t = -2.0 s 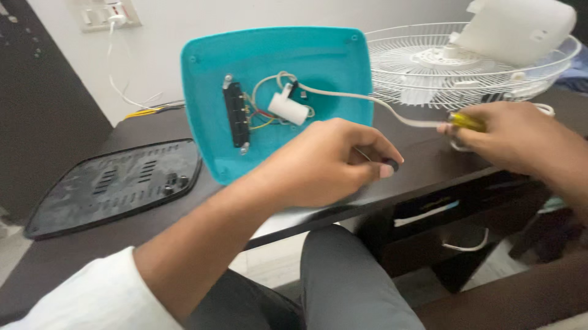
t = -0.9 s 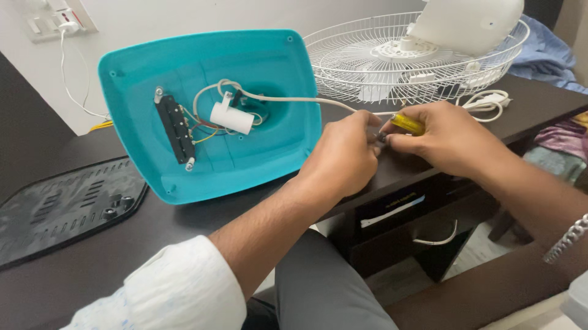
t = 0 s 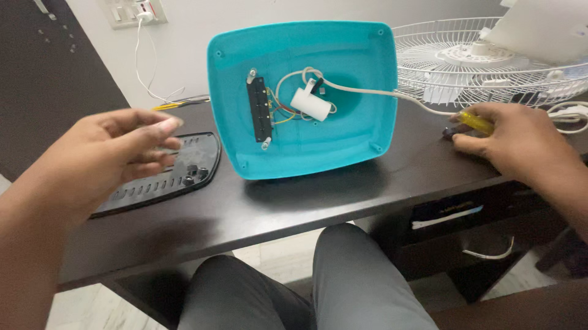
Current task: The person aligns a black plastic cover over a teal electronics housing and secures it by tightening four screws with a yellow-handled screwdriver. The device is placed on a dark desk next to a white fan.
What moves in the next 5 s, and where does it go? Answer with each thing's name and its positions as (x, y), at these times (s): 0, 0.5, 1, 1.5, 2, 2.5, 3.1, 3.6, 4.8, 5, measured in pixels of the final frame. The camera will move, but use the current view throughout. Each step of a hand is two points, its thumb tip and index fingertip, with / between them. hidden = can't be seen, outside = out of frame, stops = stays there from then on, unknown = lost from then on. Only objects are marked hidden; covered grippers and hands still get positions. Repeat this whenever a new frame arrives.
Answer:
yellow-handled screwdriver: (477, 122) (485, 121) (397, 149) (270, 160) (329, 109) (488, 85) (489, 116) (493, 114) (265, 92) (200, 86)
small black rubber foot with screw: (188, 181) (188, 181) (197, 181) (227, 155) (277, 110) (439, 91) (466, 125) (466, 125) (455, 130) (455, 130)
left hand: (170, 127)/(167, 128) (187, 183)/(192, 171) (195, 184)/(191, 178) (188, 153)/(186, 135) (267, 121)/(261, 102) (402, 102)/(404, 85) unknown
right hand: (453, 144)/(475, 112) (452, 130)/(469, 116) (366, 159)/(380, 153) (235, 174)/(239, 160) (286, 125)/(288, 112) (447, 100)/(436, 82) (469, 128)/(473, 118) (474, 128)/(475, 119) (345, 32)/(348, 29) (189, 104)/(182, 95)

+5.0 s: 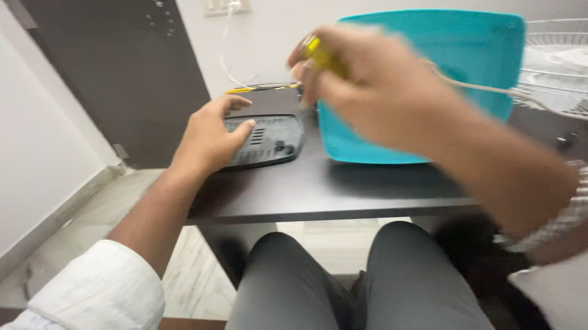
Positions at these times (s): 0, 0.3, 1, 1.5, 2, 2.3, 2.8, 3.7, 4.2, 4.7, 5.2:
yellow-handled screwdriver: (323, 58) (276, 118) (278, 158) (331, 117) (329, 137) (338, 125) (435, 100) outside outside outside outside
small black rubber foot with screw: (279, 146) (279, 146) (279, 146) (279, 146) (284, 144) (318, 132) (401, 102) outside (584, 137) (580, 133) (584, 138)
left hand: (250, 121)/(244, 102) (240, 134)/(233, 116) (264, 137)/(268, 128) (282, 145)/(288, 135) (284, 145)/(286, 137) (285, 123)/(285, 113) (386, 115)/(396, 96) outside (587, 1)/outside outside outside/(280, 15)
right hand: (314, 73)/(302, 66) (270, 125)/(273, 112) (279, 169)/(282, 153) (320, 128)/(322, 115) (310, 145)/(320, 143) (313, 130)/(319, 141) (399, 104)/(393, 115) (585, 129)/(579, 126) (585, 143)/outside outside outside

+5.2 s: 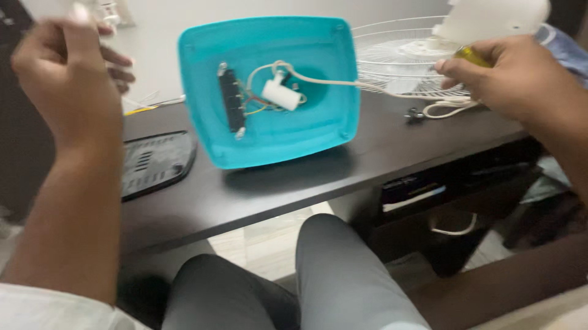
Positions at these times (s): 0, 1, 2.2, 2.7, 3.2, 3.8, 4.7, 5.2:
yellow-handled screwdriver: (473, 58) (281, 163) (267, 165) (257, 164) (305, 129) (411, 108) (430, 65) (414, 100)
black vented plastic cover: (147, 165) (147, 165) (147, 165) (147, 165) (147, 165) (55, 125) (25, 34) (329, 66)
small black rubber foot with screw: (179, 171) (165, 163) (237, 187) (231, 188) (287, 145) (397, 121) (403, 129) hidden
left hand: (94, 26)/(115, 42) (168, 170)/(174, 159) (222, 192)/(234, 183) (216, 189)/(224, 183) (62, 185)/(40, 187) outside outside (136, 93)/(117, 59)
right hand: (437, 70)/(443, 79) (243, 183)/(265, 187) (240, 187)/(243, 185) (234, 188)/(236, 190) (286, 148)/(296, 150) (396, 122)/(403, 117) (406, 78)/(411, 90) outside/(366, 38)

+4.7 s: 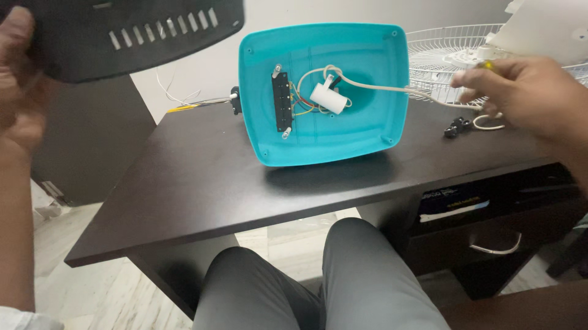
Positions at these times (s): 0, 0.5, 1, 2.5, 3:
yellow-handled screwdriver: (487, 68) (471, 103) hidden (449, 75) (436, 72)
black vented plastic cover: (129, 23) (380, 64) (371, 85) (327, 85) (319, 89)
left hand: (33, 29)/(34, 19) (214, 79)/(206, 46) (315, 39)/outside (249, 95)/(234, 80) (247, 90)/(231, 76)
right hand: (459, 81)/(462, 94) outside/(423, 38) (430, 26)/(416, 30) (413, 68)/(420, 55) (401, 66)/(408, 58)

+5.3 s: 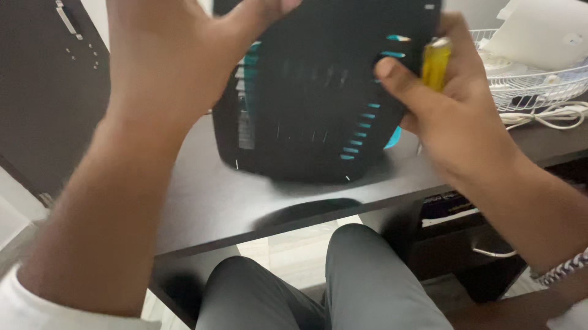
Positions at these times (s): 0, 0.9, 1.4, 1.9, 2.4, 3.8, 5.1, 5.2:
yellow-handled screwdriver: (435, 68) (450, 94) (445, 88) (438, 76) (430, 73) (412, 80) (425, 76) (423, 76)
black vented plastic cover: (317, 82) (297, 110) (318, 104) (319, 96) (321, 91) (314, 98) stops
left hand: (274, 13)/outside (226, 99)/(221, 75) (265, 101)/(237, 85) (262, 99)/(232, 76) (259, 93)/(234, 57) (265, 108)/(223, 51) stops
right hand: (386, 68)/(403, 34) (424, 95)/(414, 106) (403, 94)/(404, 84) (400, 75)/(401, 69) (399, 68)/(397, 61) (382, 74)/(389, 55) (390, 68)/(398, 57) (391, 65)/(394, 62)

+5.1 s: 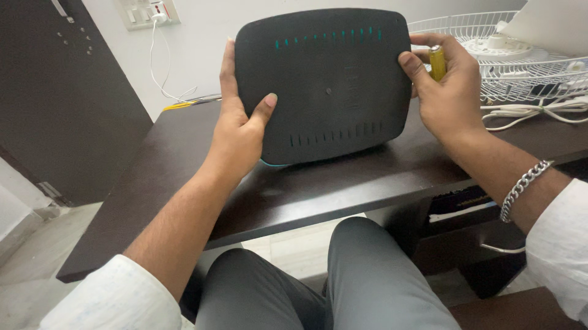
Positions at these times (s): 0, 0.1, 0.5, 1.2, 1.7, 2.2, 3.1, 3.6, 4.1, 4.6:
yellow-handled screwdriver: (438, 63) (437, 63) (415, 91) hidden hidden hidden hidden hidden hidden hidden
left hand: (272, 100)/(229, 41) (273, 101)/(228, 41) (276, 108)/(228, 45) (274, 116)/(228, 37) (258, 127)/(231, 66) (259, 127)/(231, 60) (259, 98)/(232, 44) (266, 94)/(244, 33) (257, 82)/(241, 30) (255, 73)/(234, 18)
right hand: (401, 55)/(409, 43) (402, 52)/(405, 49) (406, 45)/(387, 75) (402, 51)/(391, 85) (402, 51)/(390, 84) (402, 52)/(389, 84) (401, 52)/(388, 80) (404, 53)/(398, 86) (404, 54)/(396, 86) (402, 53)/(393, 83)

